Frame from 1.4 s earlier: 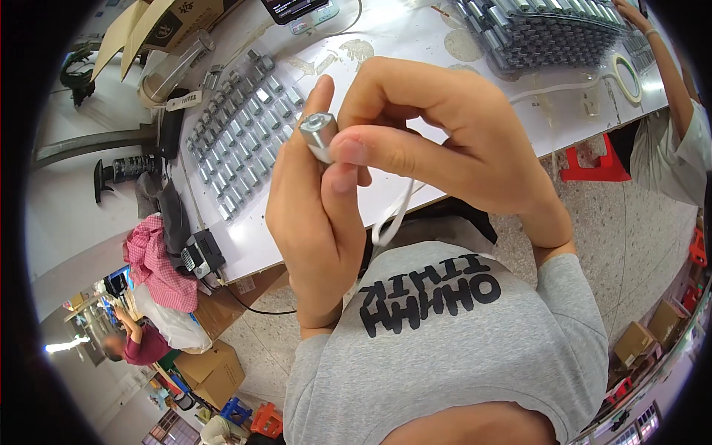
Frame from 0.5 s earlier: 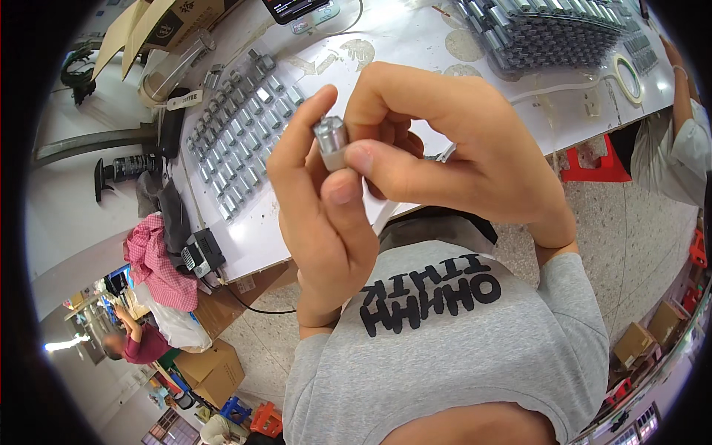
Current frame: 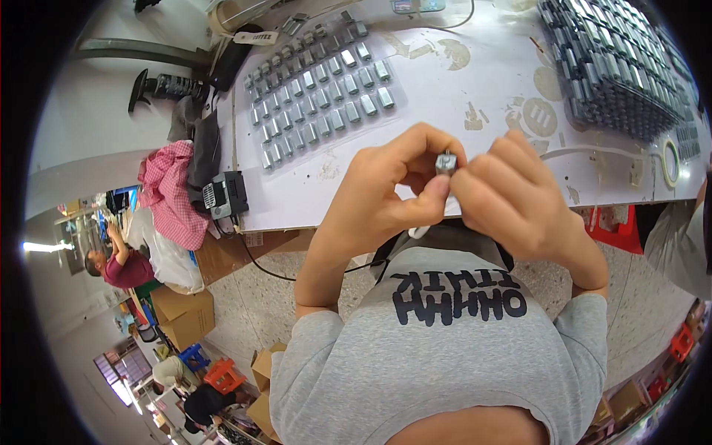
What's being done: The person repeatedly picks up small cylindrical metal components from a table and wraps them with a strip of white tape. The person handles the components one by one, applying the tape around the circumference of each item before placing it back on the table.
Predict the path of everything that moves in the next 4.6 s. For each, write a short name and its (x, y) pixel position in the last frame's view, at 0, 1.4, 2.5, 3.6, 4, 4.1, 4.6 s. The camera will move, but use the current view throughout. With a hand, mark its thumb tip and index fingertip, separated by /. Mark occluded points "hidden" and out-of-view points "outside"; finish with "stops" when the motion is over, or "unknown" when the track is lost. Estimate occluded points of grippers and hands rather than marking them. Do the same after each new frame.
small silver cylindrical motor: (445, 167) (318, 28) hidden hidden hidden hidden hidden
small silver cylindrical motor: hidden hidden hidden (418, 52) (460, 139) (464, 152) (454, 162)
strip of white tape: (418, 231) (475, 165) (648, 378) (497, 233) (492, 231) (492, 241) (490, 241)
left hand: (443, 181)/(452, 158) (317, 24)/(317, 19) (325, 29)/(331, 14) (409, 70)/(418, 54) (455, 172)/(444, 94) (464, 186)/(458, 98) (462, 190)/(450, 113)
right hand: (461, 199)/(470, 195) (557, 238)/(557, 236) (643, 410)/(636, 422) (508, 158)/(505, 149) (483, 172)/(489, 163) (476, 186)/(490, 178) (464, 176)/(487, 175)

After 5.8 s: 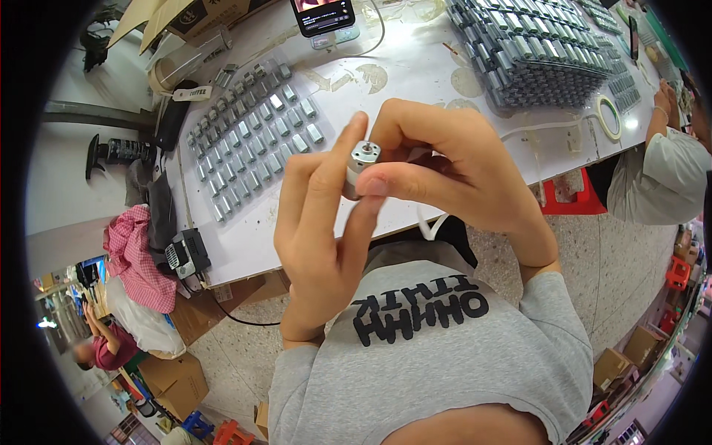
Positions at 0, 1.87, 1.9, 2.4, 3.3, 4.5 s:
small silver cylindrical motor: (360, 169) (374, 170) (374, 171) (378, 168) (378, 150) (367, 156)
strip of white tape: (427, 229) (452, 221) (441, 164) (391, 174) (431, 154) (378, 163)
left hand: (375, 190)/(341, 123) (380, 185)/(383, 128) (380, 187)/(382, 129) (384, 182)/(347, 115) (380, 167)/(365, 112) (358, 182)/(354, 110)
right hand: (370, 182)/(384, 168) (406, 183)/(404, 174) (404, 184)/(404, 173) (415, 175)/(424, 173) (414, 170)/(414, 161) (401, 166)/(404, 159)

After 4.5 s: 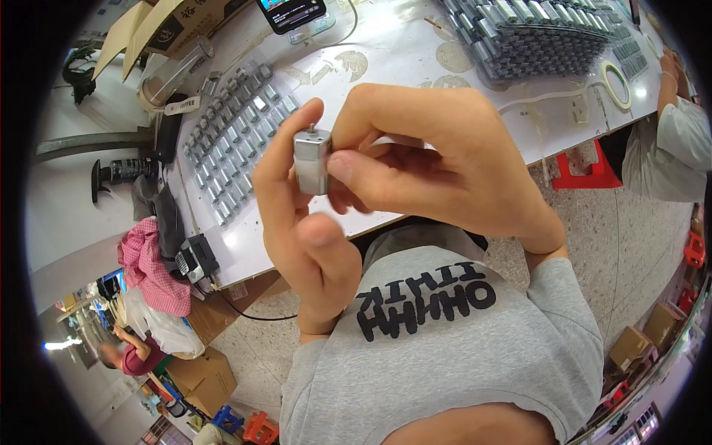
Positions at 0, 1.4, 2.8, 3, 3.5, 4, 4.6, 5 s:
small silver cylindrical motor: (311, 161) (350, 187) (205, 133) (203, 152) (262, 47) (171, 141) (246, 64) (246, 64)
strip of white tape: (329, 166) (466, 144) (395, 209) (385, 221) (394, 215) (405, 208) (402, 200) (409, 197)
left hand: (289, 197)/(296, 114) (354, 184)/(368, 169) (214, 144)/(207, 115) (213, 163)/(208, 135) (255, 60)/(257, 40) (177, 141)/(171, 138) (251, 65)/(246, 60) (254, 74)/(251, 69)
right hand: (355, 165)/(358, 157) (369, 231)/(362, 231) (391, 168)/(390, 160) (379, 191)/(375, 182) (368, 193)/(368, 186) (401, 153)/(399, 148) (395, 148)/(394, 143) (407, 143)/(403, 140)

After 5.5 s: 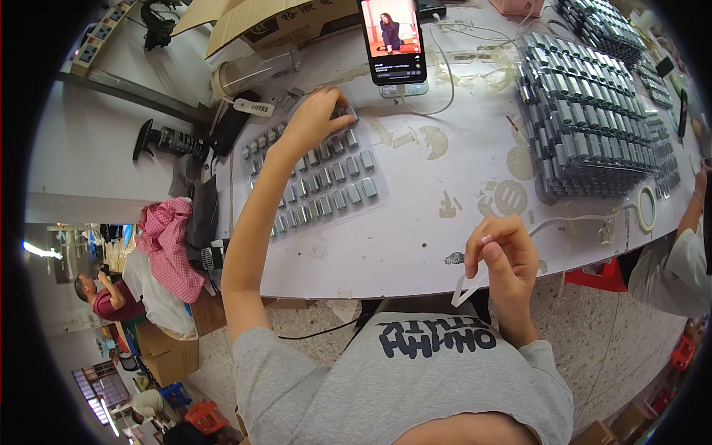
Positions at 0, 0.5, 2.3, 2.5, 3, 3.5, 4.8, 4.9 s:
small silver cylindrical motor: (343, 113) (337, 127) (394, 262) (399, 271) (417, 270) (413, 269) (425, 281) (426, 284)
strip of white tape: (462, 294) (472, 307) (405, 277) (410, 282) (465, 288) (424, 280) (443, 291) (444, 293)
left hand: (351, 119)/(341, 104) (337, 136)/(337, 124) (399, 281)/(382, 246) (394, 286)/(386, 242) (396, 295)/(402, 244) (418, 278)/(403, 229) (439, 292)/(436, 252) (440, 295)/(437, 254)
right hand: (486, 246)/(483, 239) (470, 278)/(461, 263) (412, 283)/(426, 278) (421, 294)/(423, 285) (421, 291)/(443, 284) (433, 293)/(436, 283) (455, 296)/(455, 294) (455, 296)/(457, 299)

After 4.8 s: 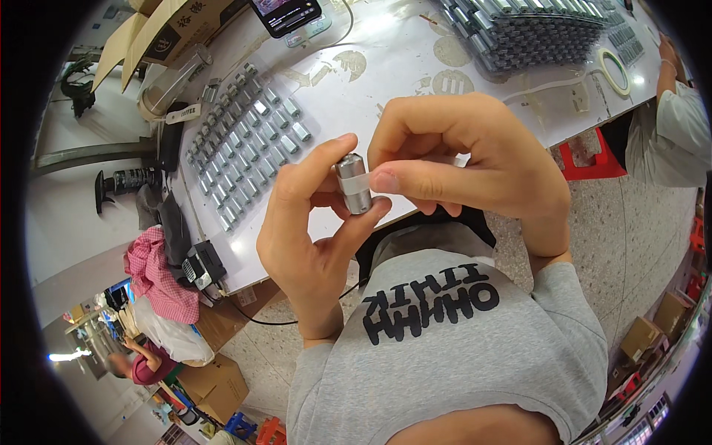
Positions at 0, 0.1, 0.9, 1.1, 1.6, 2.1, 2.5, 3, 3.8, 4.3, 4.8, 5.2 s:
small silver cylindrical motor: (354, 184) (354, 185) (352, 214) (352, 174) (354, 176) (360, 186) (376, 200) (373, 160) (357, 167) (358, 172) (364, 159) (365, 155)
strip of white tape: (368, 181) (370, 183) (392, 222) (550, 116) (533, 112) (386, 185) (397, 199) (444, 154) (379, 178) (383, 173) (454, 161) (451, 165)
left hand: (386, 196)/(341, 138) (387, 198)/(342, 139) (392, 236)/(334, 160) (363, 201)/(322, 121) (361, 188)/(329, 144) (394, 217)/(340, 148) (385, 247)/(376, 138) (389, 175)/(353, 114) (376, 184)/(340, 135) (378, 196)/(335, 142) (358, 190)/(327, 103) (356, 183)/(345, 117)
right hand: (382, 179)/(390, 183) (384, 180)/(395, 188) (379, 208)/(363, 187) (380, 187)/(362, 172) (399, 184)/(400, 177) (409, 184)/(415, 183) (409, 196)/(405, 190) (395, 175)/(401, 164) (406, 182)/(411, 170) (414, 167)/(420, 161) (394, 172)/(398, 158) (397, 179)/(401, 158)

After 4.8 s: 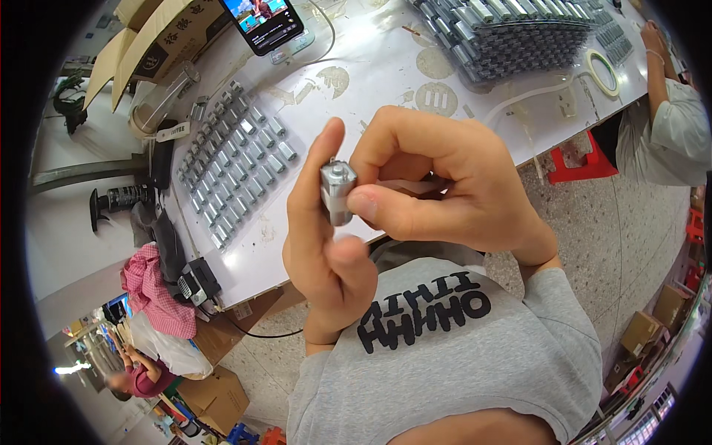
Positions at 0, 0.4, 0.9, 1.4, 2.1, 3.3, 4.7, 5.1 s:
small silver cylindrical motor: (338, 192) (338, 190) (351, 202) (242, 149) (241, 96) hidden (245, 97) (245, 97)
small silver cylindrical motor: hidden hidden hidden hidden hidden hidden (240, 102) (269, 118)
strip of white tape: (428, 189) (424, 193) (402, 206) (456, 135) (399, 161) (389, 171) (389, 178) (423, 189)
left hand: (331, 226)/(301, 135) (328, 220)/(320, 148) (366, 209)/(362, 191) (258, 134)/(278, 124) (250, 100)/(245, 91) (236, 32)/(231, 10) (243, 101)/(244, 89) (261, 131)/(265, 110)
right hand: (368, 204)/(372, 188) (370, 211)/(375, 187) (383, 210)/(390, 202) (397, 224)/(395, 221) (403, 175)/(393, 162) (405, 177)/(380, 159) (396, 185)/(377, 178) (378, 194)/(354, 180)

